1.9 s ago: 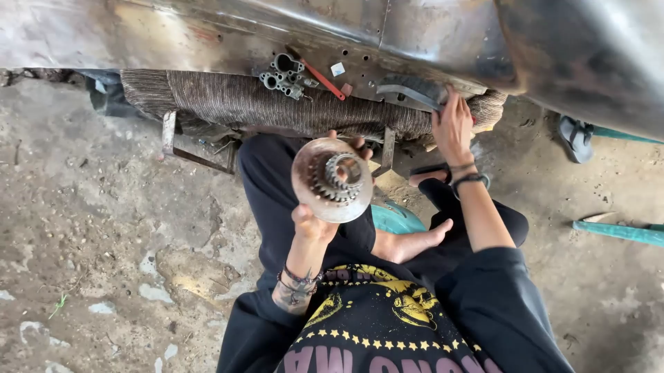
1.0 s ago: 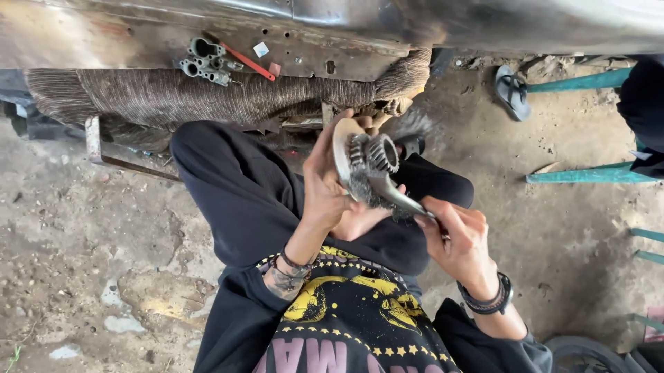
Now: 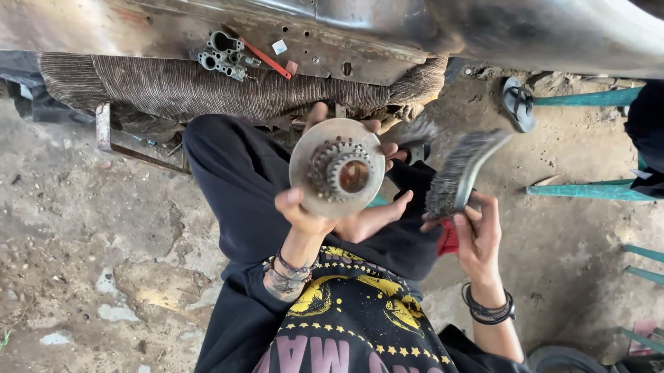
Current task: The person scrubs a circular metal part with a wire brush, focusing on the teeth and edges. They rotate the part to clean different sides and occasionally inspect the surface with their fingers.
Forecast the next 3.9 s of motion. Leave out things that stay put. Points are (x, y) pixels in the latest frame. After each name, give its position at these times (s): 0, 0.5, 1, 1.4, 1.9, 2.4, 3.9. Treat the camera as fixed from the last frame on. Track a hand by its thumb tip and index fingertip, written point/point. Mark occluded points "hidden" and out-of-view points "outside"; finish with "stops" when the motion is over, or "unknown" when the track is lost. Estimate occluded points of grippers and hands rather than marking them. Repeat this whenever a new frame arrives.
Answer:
metal disc with gear teeth: (338, 169) (351, 167) (362, 176) (378, 178) (368, 183) (368, 180) (385, 178)
wire brush with red handle: (459, 184) (414, 167) (408, 176) (430, 153) (442, 143) (437, 153) (444, 180)
left hand: (302, 186)/(323, 105) (294, 178)/(330, 124) (319, 194)/(363, 134) (344, 197)/(375, 138) (322, 187)/(355, 145) (327, 182)/(355, 142) (341, 174)/(380, 141)
right hand: (456, 216)/(464, 198) (422, 193)/(414, 184) (403, 201)/(404, 198) (414, 174)/(421, 167) (427, 161)/(426, 163) (422, 174)/(427, 178) (422, 203)/(426, 209)

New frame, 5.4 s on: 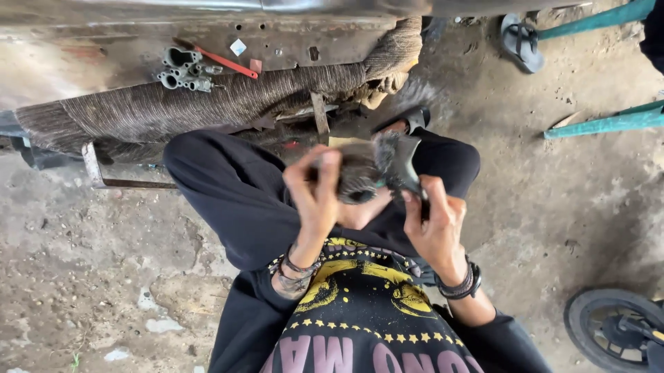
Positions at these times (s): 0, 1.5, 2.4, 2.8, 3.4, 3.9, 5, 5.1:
metal disc with gear teeth: (353, 174) (372, 185) (375, 184) (369, 186) (348, 177) (354, 178) (346, 165) (346, 169)
wire brush with red handle: (402, 169) (402, 154) (399, 156) (399, 165) (431, 138) (451, 145) (374, 147) (376, 134)
left hand: (338, 151)/(345, 159) (356, 156)/(363, 172) (364, 161)/(367, 171) (358, 161)/(365, 171) (308, 153)/(325, 181) (314, 146)/(332, 186) (315, 146)/(331, 168) (313, 150)/(335, 172)
right hand: (404, 190)/(410, 185) (406, 177)/(411, 170) (404, 174)/(410, 170) (401, 179)/(407, 180) (430, 157)/(427, 157) (448, 178)/(438, 163) (380, 174)/(386, 173) (383, 160)/(388, 160)

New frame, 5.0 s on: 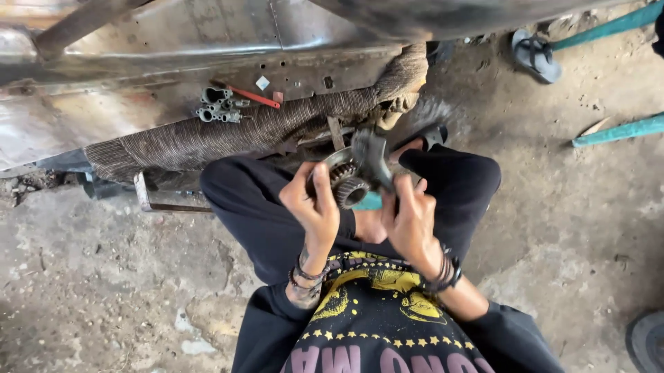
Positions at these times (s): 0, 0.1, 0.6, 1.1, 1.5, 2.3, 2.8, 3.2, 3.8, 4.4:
metal disc with gear teeth: (345, 177) (345, 180) (348, 209) (345, 211) (354, 226) (378, 203) (350, 175) (327, 177) (346, 185) (355, 194)
wire brush with red handle: (376, 162) (376, 150) (434, 127) (436, 137) (427, 145) (449, 146) (461, 160) (389, 170) (377, 168) (382, 161)
left hand: (316, 161)/(333, 180) (314, 165)/(337, 184) (305, 179)/(326, 214) (302, 180)/(321, 217) (326, 197)/(334, 231) (335, 185)/(354, 146) (366, 189)/(339, 169) (352, 198)/(321, 167) (377, 196)/(352, 174) (388, 200)/(362, 183)
right hand: (383, 186)/(388, 186) (385, 174)/(389, 173) (435, 147)/(429, 147) (443, 158)/(438, 150) (438, 161)/(423, 157) (405, 197)/(423, 163) (461, 178)/(440, 170) (393, 182)/(411, 183) (393, 177)/(406, 188) (393, 175)/(407, 178)

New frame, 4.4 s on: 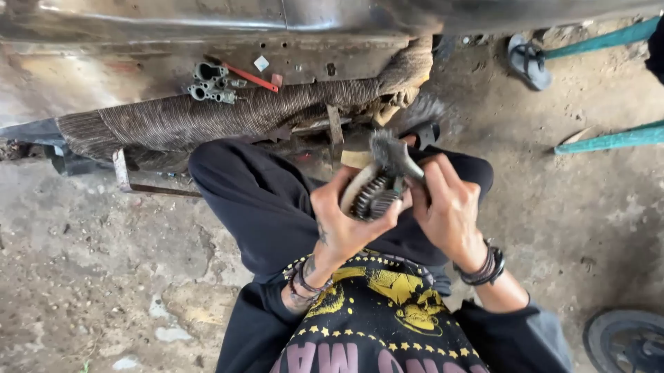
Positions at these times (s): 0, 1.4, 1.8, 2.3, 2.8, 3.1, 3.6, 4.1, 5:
metal disc with gear teeth: (369, 192) (352, 193) (341, 191) (343, 194) (345, 187) (330, 160) (353, 178) (357, 158) (253, 234)
wire brush with red handle: (395, 157) (436, 156) (417, 158) (404, 137) (401, 136) (444, 120) (453, 138) (412, 225) (292, 208)
left hand: (404, 200)/(376, 181) (362, 210)/(338, 172) (370, 213)/(326, 180) (372, 206)/(336, 197) (369, 197)/(337, 191) (309, 161)/(307, 148) (302, 157)/(333, 143) (339, 158)/(353, 139) (237, 246)/(250, 210)
right hand: (406, 174)/(419, 178) (445, 187)/(413, 168) (406, 185)/(394, 193) (398, 168)/(394, 190) (389, 160)/(390, 180) (444, 140)/(434, 155) (387, 177)/(424, 152) (363, 206)/(372, 185) (314, 237)/(299, 228)

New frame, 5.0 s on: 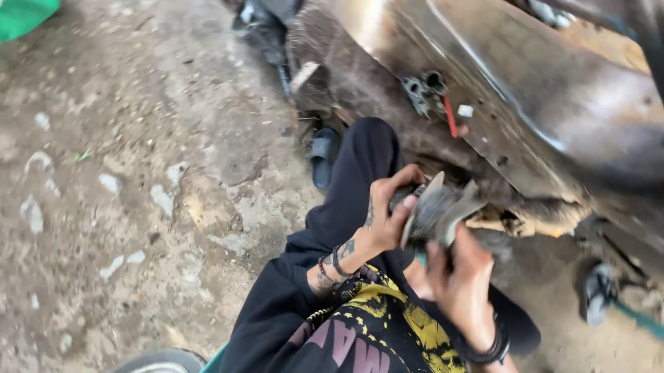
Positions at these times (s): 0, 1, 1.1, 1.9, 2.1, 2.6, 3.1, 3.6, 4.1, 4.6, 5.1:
metal disc with gear teeth: (420, 205) (436, 206) (444, 204) (439, 206) (421, 212) (428, 200) (447, 241) (453, 232) (467, 233) (492, 258) (458, 224)
wire brush with red handle: (446, 216) (493, 187) (496, 173) (486, 182) (439, 224) (419, 223) (491, 214) (476, 228) (491, 229) (561, 225) (479, 236)
left hand: (414, 203)/(424, 188) (432, 201)/(440, 181) (439, 207)/(447, 185) (431, 200)/(443, 180) (412, 201)/(425, 188) (413, 186)/(427, 194) (457, 210)/(471, 203) (465, 215)/(464, 221) (479, 220)/(477, 223) (508, 258)/(492, 254) (469, 194)/(465, 207)
right hand: (436, 248)/(437, 232) (471, 222)/(470, 213) (485, 205)/(482, 188) (480, 215)/(478, 201) (437, 257)/(443, 249) (421, 243)/(432, 248) (479, 237)/(466, 266) (463, 262)/(458, 254) (471, 269)/(464, 257) (540, 242)/(530, 266) (467, 247)/(473, 263)

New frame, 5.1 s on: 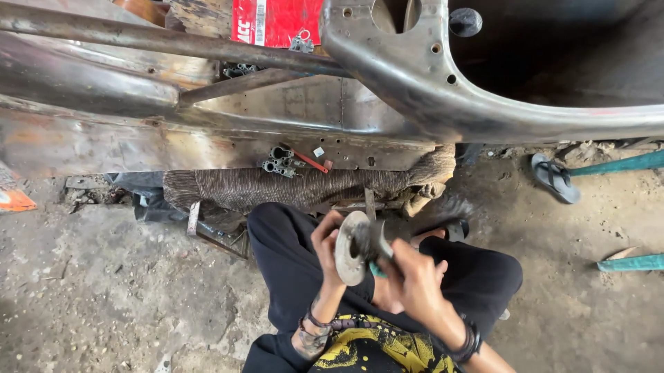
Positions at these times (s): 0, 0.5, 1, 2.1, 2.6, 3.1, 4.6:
metal disc with gear teeth: (353, 249) (358, 235) (361, 242) (365, 243) (374, 231) (372, 246) (378, 271)
wire brush with red handle: (377, 242) (362, 255) (355, 270) (387, 222) (364, 239) (360, 268) (382, 226)
left hand: (336, 225)/(350, 231) (343, 218)/(356, 226) (345, 222)/(360, 220) (361, 224)/(371, 219) (354, 225)/(359, 208) (363, 238)/(362, 235) (379, 244)/(377, 228)
right hand: (376, 257)/(389, 265) (374, 268)/(385, 271) (370, 275)/(379, 278) (393, 251)/(401, 250) (380, 261)/(384, 253) (376, 288)/(384, 282) (395, 245)/(405, 243)

